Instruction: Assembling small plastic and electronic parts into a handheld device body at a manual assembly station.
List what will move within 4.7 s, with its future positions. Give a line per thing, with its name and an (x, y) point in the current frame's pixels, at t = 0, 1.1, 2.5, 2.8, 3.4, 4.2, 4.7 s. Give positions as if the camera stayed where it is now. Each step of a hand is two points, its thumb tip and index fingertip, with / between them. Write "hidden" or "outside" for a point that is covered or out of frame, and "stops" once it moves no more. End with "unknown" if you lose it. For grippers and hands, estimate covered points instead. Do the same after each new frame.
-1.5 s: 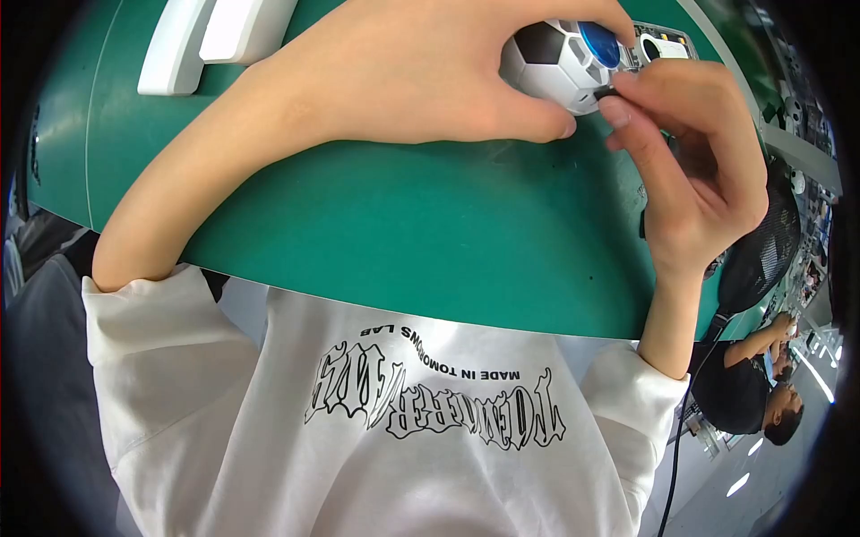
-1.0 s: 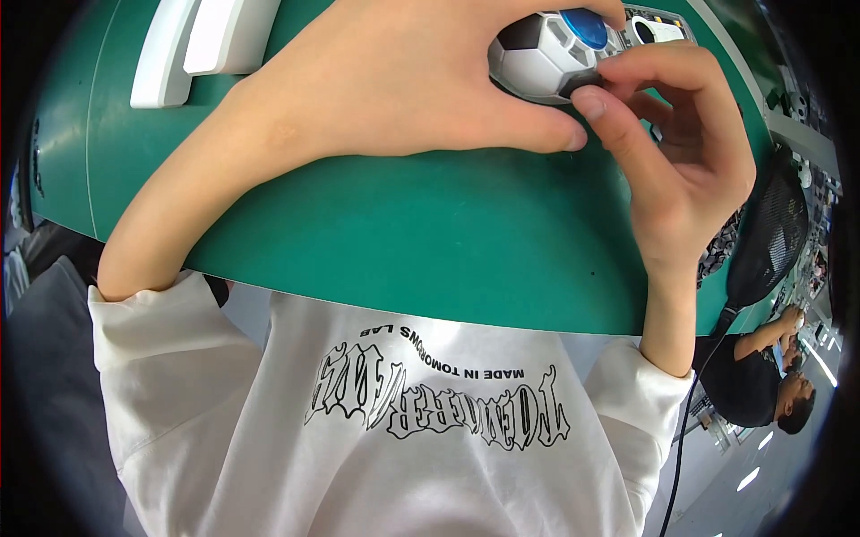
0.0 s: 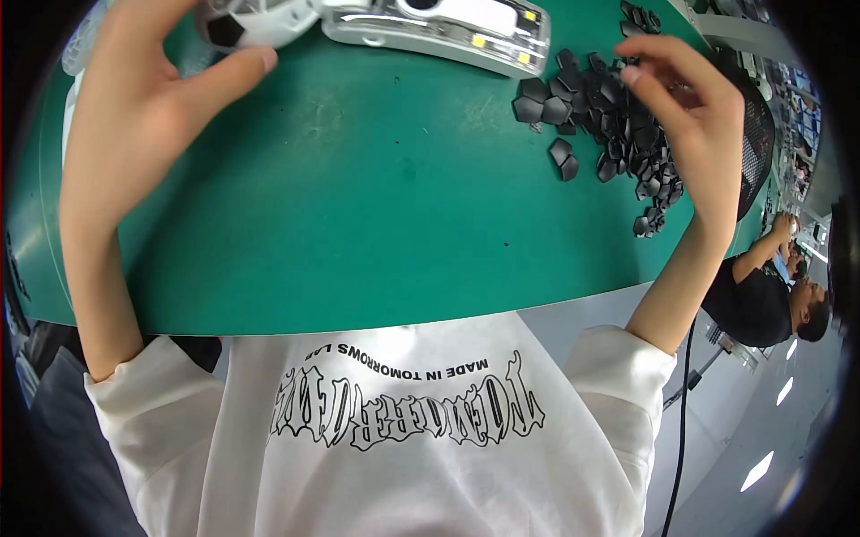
white soccer-ball handheld fan: (376, 27) outside (368, 43) (425, 10) (730, 17) hidden hidden
left hand: (192, 90)/(199, 9) (293, 5)/outside (296, 29)/outside outside (407, 17)/outside (438, 13)/outside (425, 70)/outside
right hand: (627, 71)/(628, 52) outside (341, 4)/outside (418, 29)/outside (713, 2)/outside (679, 112)/(679, 90) (622, 85)/(621, 66)

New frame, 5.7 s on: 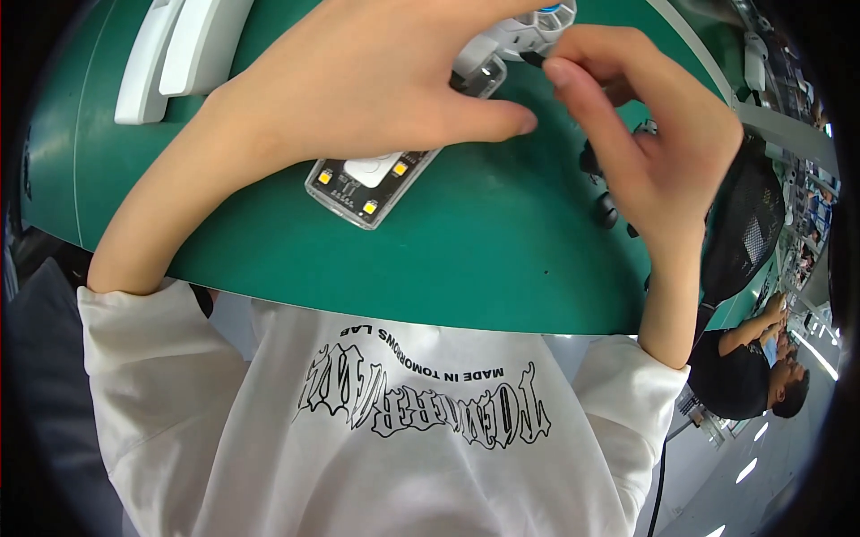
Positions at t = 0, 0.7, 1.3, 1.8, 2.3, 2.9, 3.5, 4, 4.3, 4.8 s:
white soccer-ball handheld fan: (450, 91) (460, 91) (466, 90) (459, 89) (465, 74) (466, 83) (550, 87) (554, 96) stops
black pentagon plastic piece: (533, 59) (546, 54) (591, 77) (556, 66) (559, 36) (559, 33) hidden hidden hidden hidden
left hand: (508, 127)/outside (480, 64)/outside (546, 72)/outside (523, 62)/outside (555, 32)/outside (512, 41)/outside (530, 68)/(667, 81) (505, 67)/(654, 109) (499, 67)/(639, 99) (503, 72)/(637, 121)
right hand: (562, 70)/(570, 54) (544, 58)/(556, 27) (576, 86)/(602, 77) (561, 82)/(581, 62) (570, 46)/(596, 12) (555, 36)/(581, 21) (657, 106)/(669, 110) (657, 113)/(669, 121) (673, 116)/(679, 119) (669, 78)/(676, 82)

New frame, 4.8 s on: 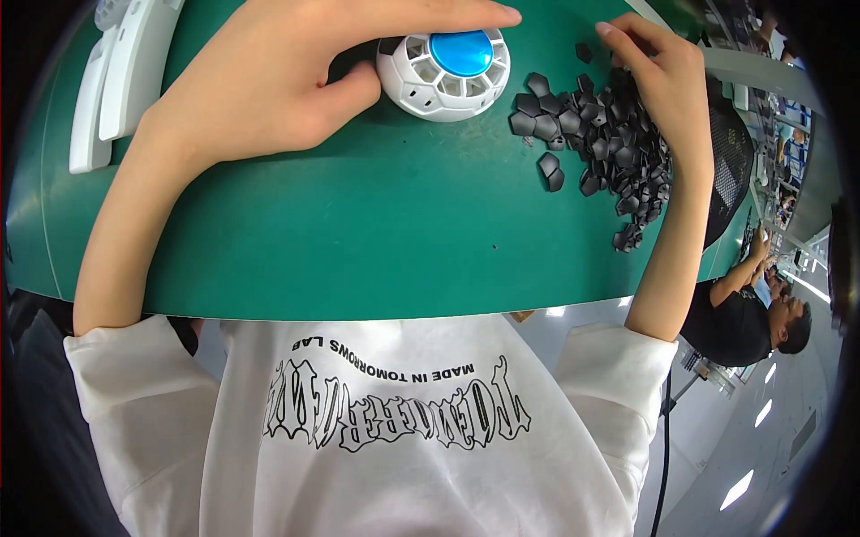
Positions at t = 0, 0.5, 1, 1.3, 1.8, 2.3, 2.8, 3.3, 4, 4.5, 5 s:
white soccer-ball handheld fan: (443, 64) (440, 71) (465, 68) (480, 67) (484, 75) (473, 72) (470, 67) (486, 80) (476, 73) (434, 61) outside
black pentagon plastic piece: hidden (606, 73) (479, 98) (480, 102) (469, 115) (448, 103) (425, 69) (445, 78) (424, 85) (372, 71) hidden
black pentagon plastic piece: hidden hidden hidden hidden hidden hidden (531, 107) (497, 109) (478, 109) (436, 89) hidden
left hand: (403, 55)/(534, 56) (380, 66)/(540, 22) (438, 119)/(519, 19) (467, 119)/(514, 25) (439, 123)/(467, 41) (427, 115)/(506, 38) (445, 124)/(537, 29) (469, 139)/(533, 36) (467, 115)/(505, 33) (434, 91)/(500, 32) (146, 109)/(160, 59)
right hand: (604, 33)/(614, 37) (614, 67)/(617, 67) (494, 99)/(505, 89) (491, 102)/(512, 84) (489, 114)/(515, 94) (604, 77)/(623, 89) (559, 100)/(561, 91) (528, 120)/(530, 104) (486, 107)/(527, 91) (535, 74)/(563, 68) (648, 227)/(657, 211)

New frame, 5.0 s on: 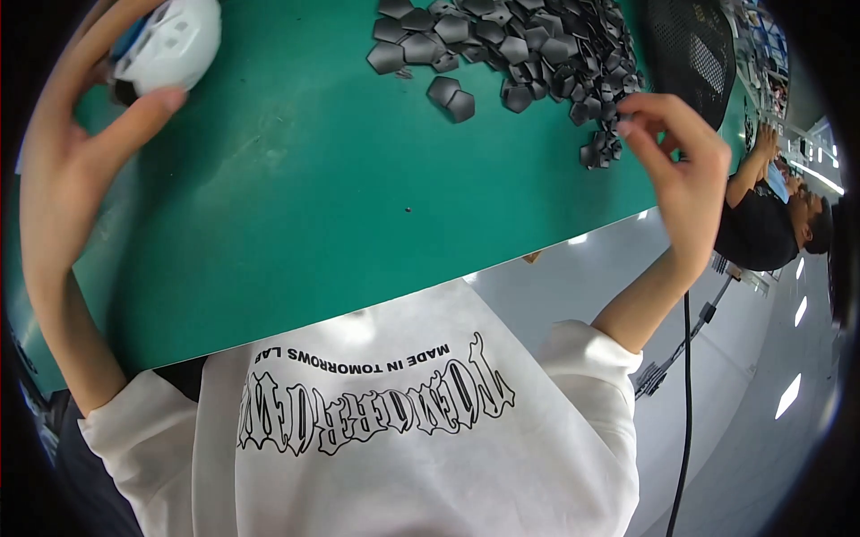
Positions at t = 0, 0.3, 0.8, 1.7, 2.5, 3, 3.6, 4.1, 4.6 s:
white soccer-ball handheld fan: (168, 40) (156, 55) (217, 20) (166, 35) (242, 29) (213, 41) (208, 75) (237, 94) hidden
black pentagon plastic piece: hidden (580, 114) (254, 63) (148, 81) (178, 71) hidden hidden hidden hidden
black pentagon plastic piece: hidden hidden hidden hidden (628, 177) (540, 129) (174, 78) hidden hidden
left hand: (84, 208)/(72, 165) (125, 171)/(117, 93) (159, 103)/(163, 18) (187, 80)/outside (216, 73)/outside (160, 116)/(167, 25) (176, 102)/(164, 14) (179, 95)/(161, 57) unknown
right hand: (621, 127)/(627, 104) (579, 116)/(586, 101) (293, 45)/(277, 22) (200, 53)/(226, 21) (633, 181)/(638, 171) (619, 124)/(624, 115) (200, 63)/(165, 52) (204, 98)/(208, 38) unknown

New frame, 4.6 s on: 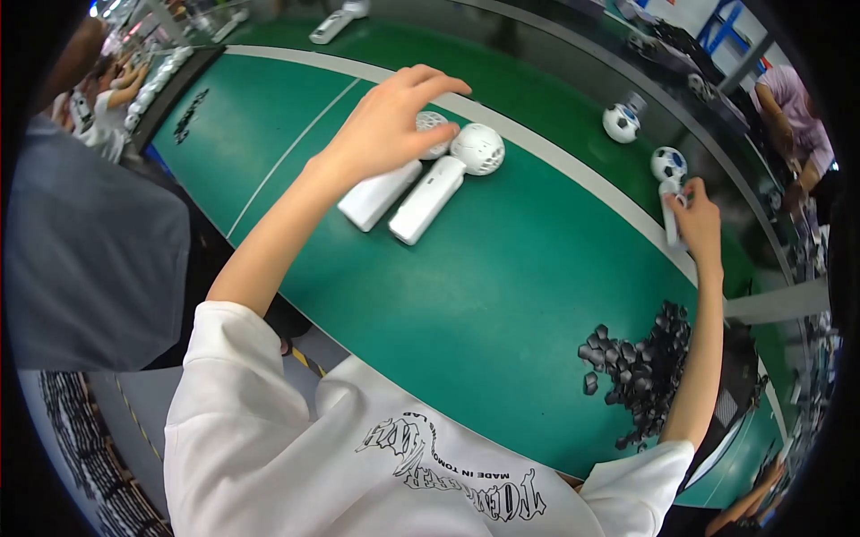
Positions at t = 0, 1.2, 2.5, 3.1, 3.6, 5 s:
white soccer-ball handheld fan: (340, 19) (537, 150) (583, 301) (586, 304) (582, 300) (614, 341)
black pentagon plastic piece: hidden hidden (608, 317) (605, 323) (601, 327) (592, 295)
left hand: (452, 134)/(465, 93) (529, 163)/(555, 128) (605, 306)/(620, 280) (608, 308)/(629, 271) (597, 312)/(616, 274) (568, 284)/(605, 263)
right hand: (667, 199)/(682, 195) (644, 458)/(649, 458) (615, 321)/(624, 319) (601, 325)/(616, 318) (600, 328)/(610, 322) (605, 309)/(635, 298)

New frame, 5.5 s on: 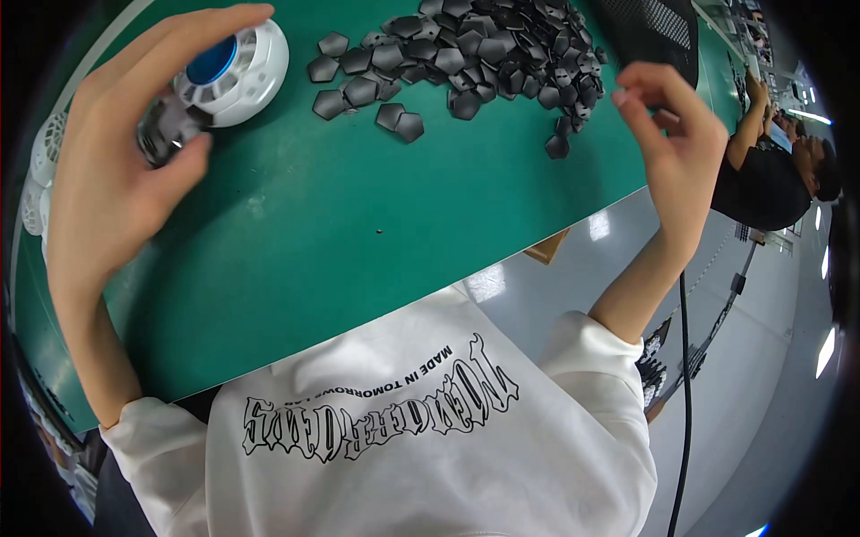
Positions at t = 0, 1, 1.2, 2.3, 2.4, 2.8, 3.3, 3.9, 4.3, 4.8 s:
white soccer-ball handheld fan: (215, 81) (275, 32) (271, 5) (203, 78) (204, 79) (211, 82) (220, 71) (249, 59) (189, 104) (177, 51)
black pentagon plastic piece: hidden (278, 62) (288, 38) hidden hidden hidden (189, 96) (211, 90) hidden hidden
black pentagon plastic piece: hidden hidden hidden (582, 109) (584, 109) (579, 100) (374, 69) (280, 79) (195, 111) (159, 85)
left hand: (177, 141)/(243, 29) (270, 101)/outside (271, 71)/outside (219, 143)/(231, 45) (267, 129)/(286, 26) (237, 118)/(245, 33) (229, 122)/(233, 2) (260, 122)/(245, 18) (262, 132)/(239, 53) (184, 69)/(187, 2)
right hand: (608, 93)/(626, 83) (298, 45)/(286, 11) (304, 25)/outside (583, 115)/(587, 95) (584, 118)/(590, 99) (588, 111)/(597, 100) (401, 55)/(384, 23) (296, 76)/(298, 41) (212, 98)/(227, 54) (628, 80)/(618, 67)

